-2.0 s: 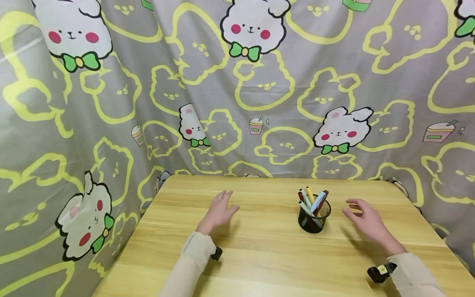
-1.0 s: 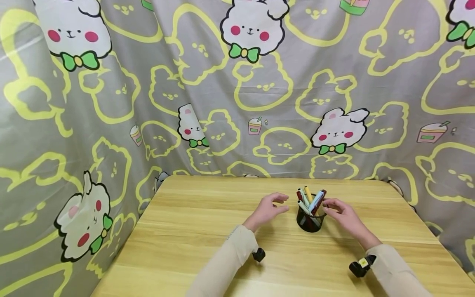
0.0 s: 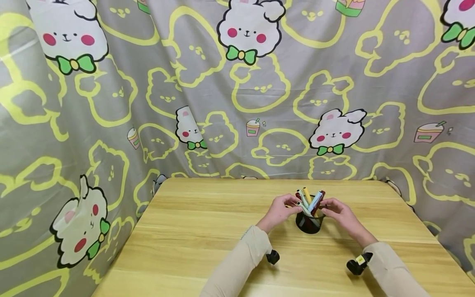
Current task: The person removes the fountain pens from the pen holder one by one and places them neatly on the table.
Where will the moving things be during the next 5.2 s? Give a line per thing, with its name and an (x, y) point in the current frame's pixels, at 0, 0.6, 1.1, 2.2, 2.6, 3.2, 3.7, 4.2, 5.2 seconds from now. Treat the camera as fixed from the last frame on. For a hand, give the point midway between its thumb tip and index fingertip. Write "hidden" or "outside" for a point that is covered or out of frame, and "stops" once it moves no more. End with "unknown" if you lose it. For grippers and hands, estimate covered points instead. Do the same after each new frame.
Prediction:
pale green fountain pen: (307, 211) (304, 206) (290, 189) (260, 220) (266, 220) (273, 227) stops
left hand: (304, 207) (301, 196) (282, 176) (258, 199) (264, 204) (273, 211) (274, 213) stops

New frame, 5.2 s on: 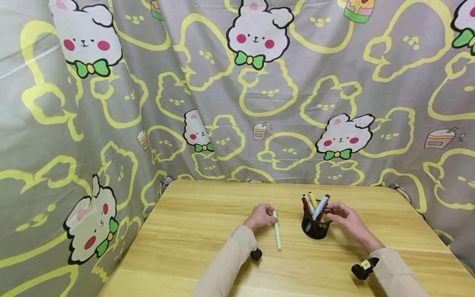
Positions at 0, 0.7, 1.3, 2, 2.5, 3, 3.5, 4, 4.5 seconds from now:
dark red fountain pen: (308, 211) (308, 211) (308, 211) (308, 211) (308, 211) (308, 210) (306, 204) (291, 191) (267, 205)
left hand: (278, 219) (280, 210) (302, 202) (308, 202) (309, 203) (306, 197) (301, 187) (284, 173) (264, 185)

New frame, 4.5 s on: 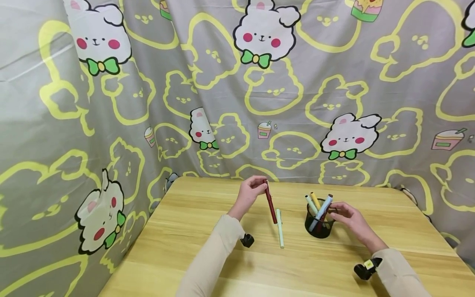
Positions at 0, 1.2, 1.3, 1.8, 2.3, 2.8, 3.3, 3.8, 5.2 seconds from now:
dark red fountain pen: (271, 203) (263, 221) (264, 223) (268, 226) (270, 226) (271, 227) (270, 228) (271, 229) (270, 224)
left hand: (268, 183) (262, 201) (262, 202) (266, 207) (270, 210) (272, 212) (273, 213) (273, 215) (291, 201)

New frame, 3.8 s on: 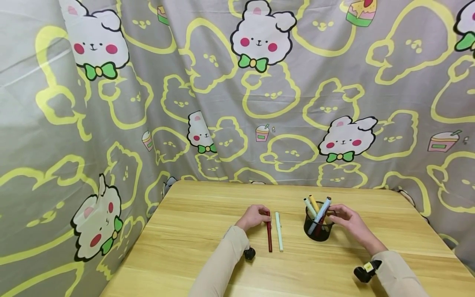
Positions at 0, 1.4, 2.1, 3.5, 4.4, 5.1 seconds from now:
pale green fountain pen: (312, 211) (312, 211) (312, 211) (309, 207) (297, 194) (263, 200)
left hand: (271, 218) (289, 204) (306, 201) (304, 191) (288, 176) (259, 180)

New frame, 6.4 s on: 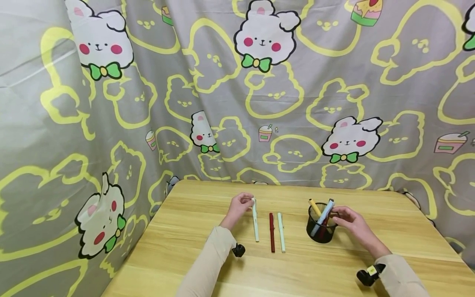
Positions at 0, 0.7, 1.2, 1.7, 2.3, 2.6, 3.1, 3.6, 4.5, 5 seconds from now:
pale green fountain pen: (255, 220) (258, 226) (256, 227) (259, 232) stops
left hand: (254, 201) (260, 210) (260, 213) (263, 215) (263, 217) (263, 219) (263, 218) (270, 208) (314, 200) (316, 204)

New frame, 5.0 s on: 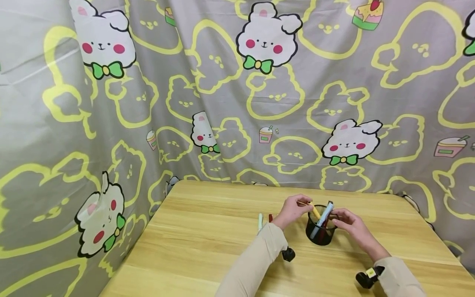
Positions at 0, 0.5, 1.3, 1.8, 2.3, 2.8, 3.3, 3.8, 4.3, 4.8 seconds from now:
yellow fountain pen: (317, 214) (316, 214) (315, 210) (312, 204) (309, 201) (290, 191) (266, 198) (251, 211) (246, 217) (246, 222)
left hand: (316, 206) (315, 204) (314, 196) (309, 189) (304, 186) (284, 176) (262, 181) (252, 190) (248, 198) (247, 205)

